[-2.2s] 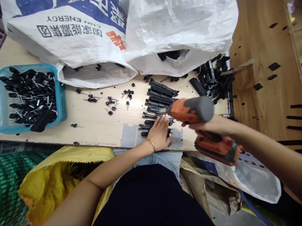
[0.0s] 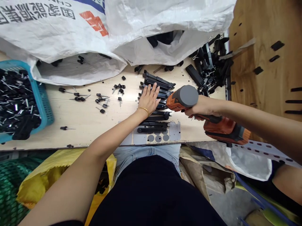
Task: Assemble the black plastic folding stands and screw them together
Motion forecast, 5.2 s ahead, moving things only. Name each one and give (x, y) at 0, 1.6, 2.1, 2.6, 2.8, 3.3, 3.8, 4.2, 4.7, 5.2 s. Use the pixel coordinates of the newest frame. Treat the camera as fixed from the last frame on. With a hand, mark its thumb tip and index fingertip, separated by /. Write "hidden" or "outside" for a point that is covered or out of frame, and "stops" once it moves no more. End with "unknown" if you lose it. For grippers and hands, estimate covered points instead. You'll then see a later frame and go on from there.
orange cordless impact driver: (204, 114) hidden (255, 137) (247, 135) (239, 136) stops
left hand: (160, 98)/(159, 86) (157, 122)/(159, 110) (169, 132)/(166, 129) (168, 131)/(168, 129) (167, 141)/(164, 135) (153, 123)/(159, 132) (152, 123)/(159, 132) (152, 123)/(159, 132) (152, 122)/(159, 132) (152, 125)/(152, 123)

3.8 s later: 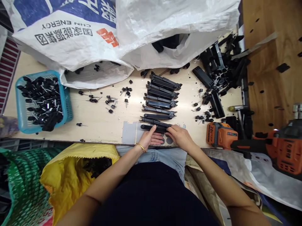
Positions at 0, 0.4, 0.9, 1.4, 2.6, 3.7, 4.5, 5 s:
black plastic folding stand: (154, 129) (153, 128) (152, 127) (149, 135) (151, 137) (148, 134) (145, 132) (142, 134)
black plastic folding stand: (156, 123) (154, 122) (153, 122) (152, 130) (153, 134) (150, 131) (147, 128) (142, 127)
left hand: (155, 125)/(161, 135) (155, 124)/(162, 134) (154, 124)/(162, 134) (153, 126)/(155, 125) (145, 124)/(155, 132) (146, 125)/(151, 127) (147, 128)/(148, 126) (152, 136)/(147, 131)
right hand: (167, 132)/(168, 133) (167, 130)/(170, 132) (168, 130)/(169, 132) (166, 140)/(165, 140) (165, 137)/(162, 136) (164, 139)/(161, 138) (163, 140)/(162, 139) (152, 142)/(155, 150)

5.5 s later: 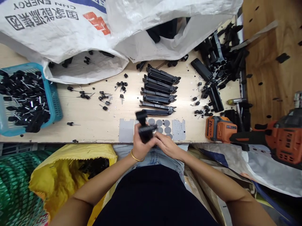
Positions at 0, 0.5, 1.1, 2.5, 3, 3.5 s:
black plastic folding stand: (146, 132) (141, 127) (140, 122) (145, 119) (146, 119) (141, 116)
black plastic folding stand: (144, 124) (139, 120) (143, 118) (148, 115) (149, 115) (145, 112)
black plastic folding stand: (157, 112) (157, 112) (153, 117) (131, 111) stops
left hand: (154, 135)/(147, 128) (152, 129)/(146, 124) (145, 121)/(127, 111) unknown
right hand: (153, 140)/(154, 143) (156, 139)/(156, 139) (167, 122)/(168, 123) (163, 127)/(160, 125) (162, 132)/(160, 129) (162, 133)/(159, 130)

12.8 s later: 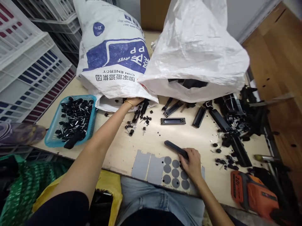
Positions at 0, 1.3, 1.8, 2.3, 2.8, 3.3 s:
black plastic channel piece: (177, 149) (182, 163) (177, 162) (179, 162) stops
small black hinge arm: hidden (162, 155) (171, 159) (172, 158) (174, 157) (175, 154)
left hand: (145, 98)/(145, 95) (158, 157)/(163, 154) (169, 163)/(174, 155) (174, 161)/(172, 153) (174, 157)/(172, 152) (178, 155)/(178, 151)
right hand: (180, 154)/(181, 149) (180, 167)/(185, 160) (177, 167)/(177, 154) (178, 167)/(178, 152) (178, 167)/(178, 151) (180, 166)/(180, 150)

